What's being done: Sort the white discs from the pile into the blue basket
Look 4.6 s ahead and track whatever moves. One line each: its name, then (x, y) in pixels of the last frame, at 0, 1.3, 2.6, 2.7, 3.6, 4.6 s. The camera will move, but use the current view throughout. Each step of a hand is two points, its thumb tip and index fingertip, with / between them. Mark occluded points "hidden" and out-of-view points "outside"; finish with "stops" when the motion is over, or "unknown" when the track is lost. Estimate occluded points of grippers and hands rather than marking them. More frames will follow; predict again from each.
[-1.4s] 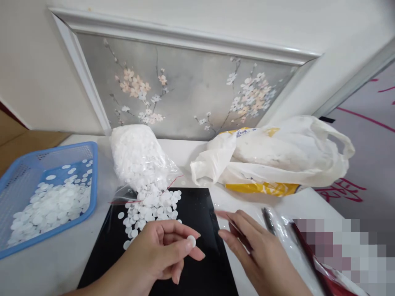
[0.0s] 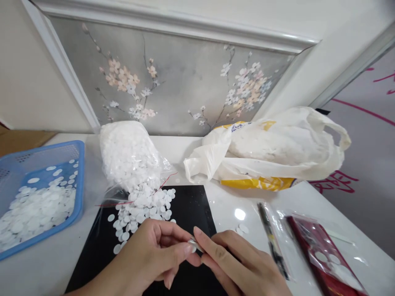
red-handled thread snips: (205, 251) (205, 253) (210, 225) (208, 217) stops
left hand: (196, 244)/(195, 249) (196, 249)/(194, 257) (195, 249)/(193, 253) (195, 244)/(191, 251) (50, 186)/(73, 180) (154, 240)/(156, 252)
right hand: (212, 259)/(195, 229) (214, 259)/(197, 234) (211, 225)/(201, 206) (205, 218)/(199, 203) (221, 211)/(208, 207) (172, 233)/(172, 235)

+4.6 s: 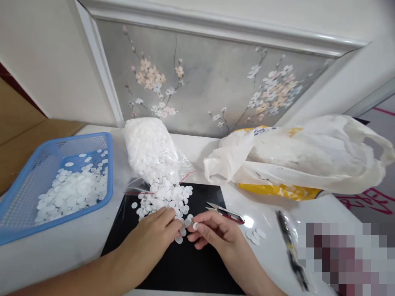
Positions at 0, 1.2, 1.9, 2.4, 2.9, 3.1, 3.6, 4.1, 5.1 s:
small bunch of white discs: (196, 226) (200, 219) (200, 223) (200, 226) hidden hidden hidden (193, 227) (188, 230)
small bunch of white discs: hidden (177, 224) (172, 223) (169, 223) hidden hidden hidden (180, 225) (184, 230)
left hand: (173, 227)/(175, 238) (180, 225)/(185, 212) (188, 219)/(183, 230) (175, 204)/(182, 215) (167, 200)/(172, 201) (164, 206)/(173, 203) (168, 215)/(173, 227) (182, 221)/(177, 230) (189, 224)/(186, 227)
right hand: (196, 221)/(192, 224) (203, 218)/(198, 215) (195, 227)/(196, 236) (211, 205)/(189, 220) (209, 212)/(201, 215) (198, 224)/(190, 221) (195, 223)/(186, 225) (193, 218)/(199, 233) (188, 227)/(190, 235)

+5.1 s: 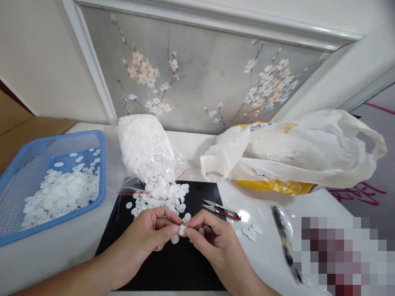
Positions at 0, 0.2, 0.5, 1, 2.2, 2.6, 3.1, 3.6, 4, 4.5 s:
small bunch of white discs: (183, 230) (187, 225) (195, 227) hidden hidden (200, 222) (200, 223) (207, 218) hidden hidden
small bunch of white discs: (180, 230) (181, 229) (181, 226) (173, 220) hidden hidden (177, 225) (176, 226) (175, 226) (172, 227)
left hand: (184, 225)/(181, 227) (184, 222)/(185, 225) (180, 220)/(185, 224) (177, 218)/(178, 223) (181, 219)/(176, 228) (176, 222)/(172, 231) (185, 216)/(180, 223) (175, 233)/(185, 222) (170, 240)/(183, 223) (180, 218)/(179, 231)
right hand: (184, 227)/(186, 235) (187, 221)/(191, 229) (192, 223)/(195, 228) (198, 213)/(196, 216) (198, 212)/(199, 217) (199, 209)/(192, 215) (199, 211)/(190, 211) (195, 222)/(192, 213) (195, 217)/(190, 219) (193, 219)/(189, 223)

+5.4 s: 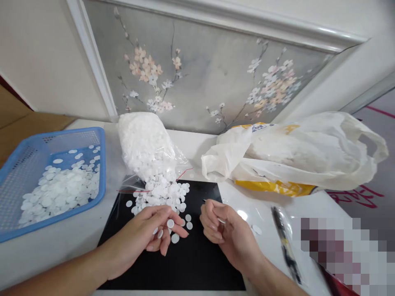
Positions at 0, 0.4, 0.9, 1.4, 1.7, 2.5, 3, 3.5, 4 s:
small bunch of white discs: (220, 220) (210, 224) (199, 227) (188, 231) (189, 229) (187, 233) (188, 231) hidden hidden
small bunch of white discs: (165, 229) hidden hidden hidden hidden (178, 229) (180, 233) hidden hidden
left hand: (176, 205)/(182, 227) (169, 203)/(172, 218) (167, 240)/(169, 240) (174, 222)/(166, 234) (169, 226)/(167, 242) (181, 217)/(174, 229) (183, 228)/(184, 227) (175, 209)/(175, 233) (163, 229)/(154, 219)
right hand: (208, 207)/(218, 223) (193, 227)/(196, 232) (194, 224)/(193, 229) (191, 225)/(197, 237) (188, 222)/(197, 232) (188, 223)/(195, 235) (188, 221)/(194, 232) (202, 206)/(204, 231) (182, 230)/(180, 235)

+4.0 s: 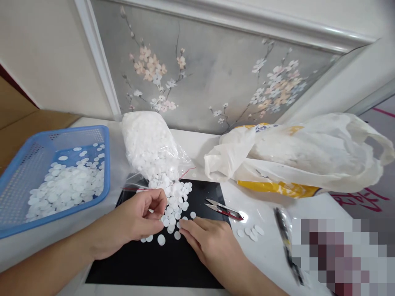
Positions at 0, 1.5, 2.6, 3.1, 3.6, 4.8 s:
small bunch of white discs: hidden (189, 228) (195, 234) (214, 235) hidden (211, 229)
small bunch of white discs: hidden hidden (170, 231) (164, 221) hidden (171, 230)
left hand: (167, 226)/(158, 216) (183, 222)/(175, 233) (182, 214)/(186, 222) (176, 203)/(179, 216) (159, 241)/(162, 235) (180, 221)/(169, 225)
right hand: (185, 228)/(182, 232) (190, 222)/(197, 236) (188, 227)/(195, 230) (213, 239)/(206, 233) (181, 238)/(178, 244) (198, 209)/(209, 231)

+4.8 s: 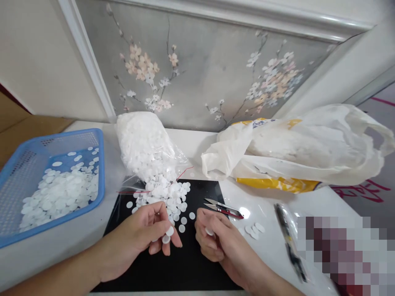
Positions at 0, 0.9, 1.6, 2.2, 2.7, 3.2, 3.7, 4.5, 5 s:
small bunch of white discs: (209, 232) (190, 224) (191, 229) (186, 232) (186, 231) (188, 229) (215, 230) (196, 225) (187, 223)
small bunch of white discs: (168, 234) hidden hidden (179, 233) (174, 226) (169, 230) (160, 222) (164, 225) (166, 226)
left hand: (177, 224)/(166, 229) (161, 225)/(164, 236) (167, 224)/(167, 229) (179, 226)/(171, 241) (179, 229)/(173, 231) (172, 232)/(179, 229) (168, 213)/(174, 216) (167, 218)/(165, 225) (164, 219)/(163, 230)
right hand: (195, 212)/(207, 233) (189, 213)/(194, 226) (189, 220)/(194, 227) (188, 221)/(187, 229) (186, 234)/(185, 229) (188, 221)/(190, 232) (200, 202)/(210, 227) (196, 219)/(192, 225) (191, 217)/(191, 229)

